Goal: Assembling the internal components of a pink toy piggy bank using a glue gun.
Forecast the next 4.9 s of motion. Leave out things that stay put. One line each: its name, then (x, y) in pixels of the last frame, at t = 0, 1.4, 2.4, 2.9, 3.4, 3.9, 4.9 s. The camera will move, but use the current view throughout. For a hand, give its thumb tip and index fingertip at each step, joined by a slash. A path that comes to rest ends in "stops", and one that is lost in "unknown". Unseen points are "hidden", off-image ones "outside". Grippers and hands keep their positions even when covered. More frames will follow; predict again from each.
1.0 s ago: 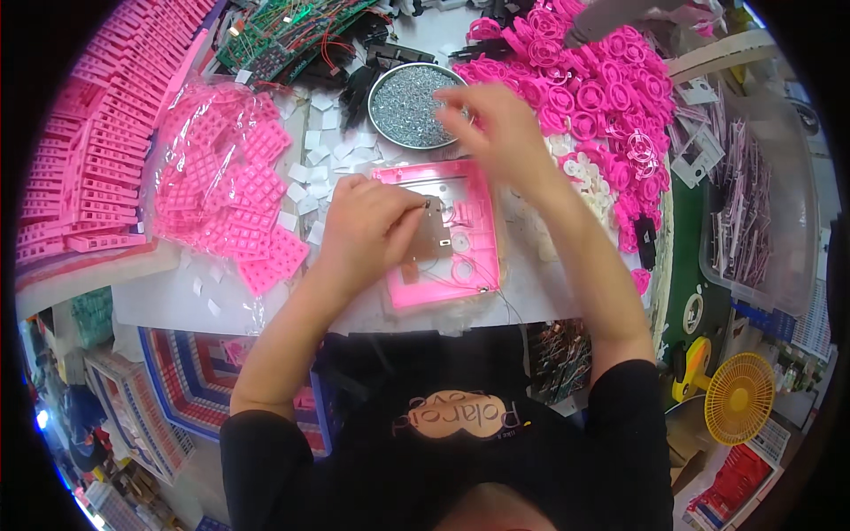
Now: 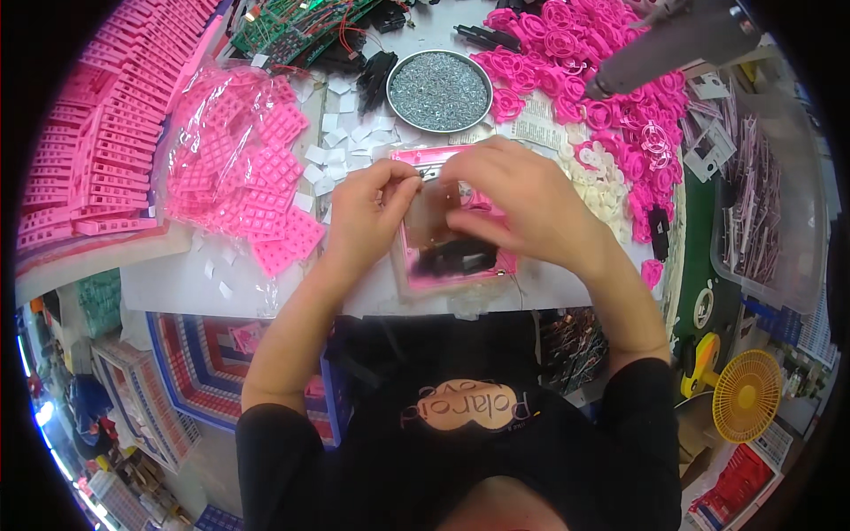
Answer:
black plastic battery compartment: (456, 256) (459, 209) (444, 213) (446, 209) (442, 209) (440, 211) (468, 195)
gray electric screwdriver: (675, 46) (675, 46) (675, 46) (675, 46) (675, 46) (675, 46) (644, 51)
left hand: (414, 183)/(413, 179) (431, 200)/(436, 189) (440, 194)/(428, 193) (441, 193)/(431, 188) (443, 193)/(435, 187) (442, 196)/(432, 194) (442, 93)/(433, 92)
right hand: (466, 229)/(452, 188) (470, 228)/(461, 187) (468, 228)/(466, 204) (471, 228)/(460, 191) (473, 225)/(466, 205) (477, 227)/(472, 208) (627, 37)/(617, 8)

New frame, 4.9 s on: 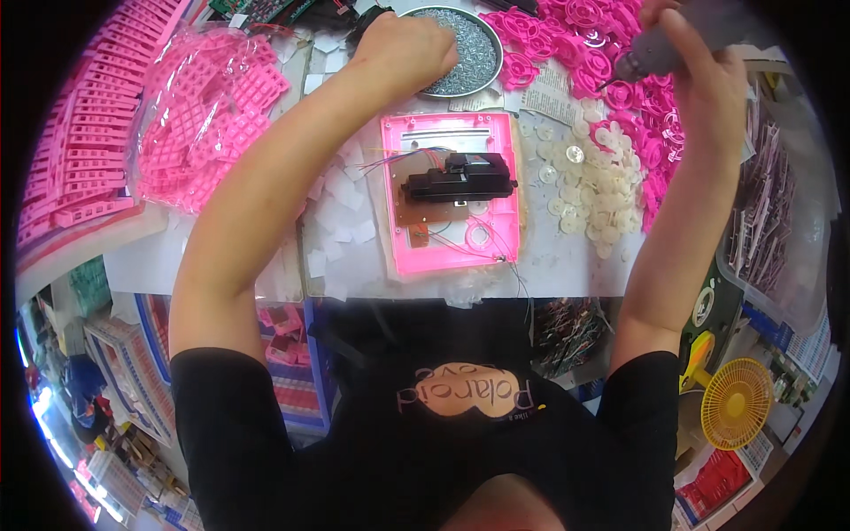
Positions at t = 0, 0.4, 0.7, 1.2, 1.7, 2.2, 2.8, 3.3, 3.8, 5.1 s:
black plastic battery compartment: (461, 179) (461, 179) (461, 179) (457, 180) (441, 187) (438, 191) (445, 132) (444, 129) (452, 132) (452, 127)
gray electric screwdriver: (691, 36) (717, 235) (710, 251) (677, 186) (633, 189) (619, 166) hidden hidden (689, 94) (716, 221)
left hand: (445, 52)/(436, 51) (468, 200)/(471, 195) (468, 212)/(466, 209) (440, 213)/(441, 170) (444, 215)/(444, 172) (445, 217)/(443, 181) (449, 211)/(398, 106) (442, 206)/(425, 130) (429, 125)/(419, 97) (480, 196)/(477, 190)
right hand: (680, 17)/outside (682, 237)/(697, 111) (630, 270)/(656, 153) (558, 170)/(564, 78) (471, 181)/(486, 128) (449, 202)/(461, 73) (489, 141)/(475, 111) (482, 130)/(493, 100) (482, 147)/(477, 116) (671, 210)/(662, 95)

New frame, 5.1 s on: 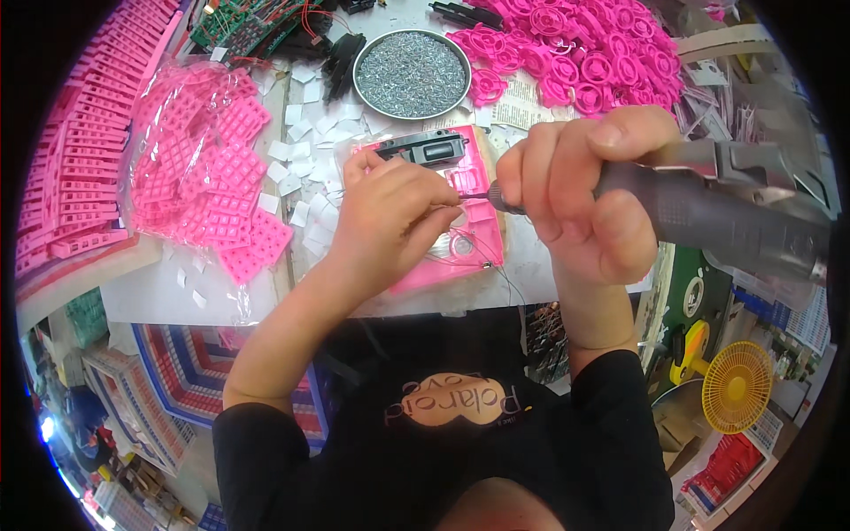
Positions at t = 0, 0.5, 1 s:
gray electric screwdriver: (684, 210) (652, 106) (528, 61)
left hand: (454, 212)/(450, 207) (437, 169)/(430, 134) (433, 167)/(428, 129)
right hand: (618, 208)/(597, 101) (529, 93)/(528, 53) (432, 86)/(445, 77)

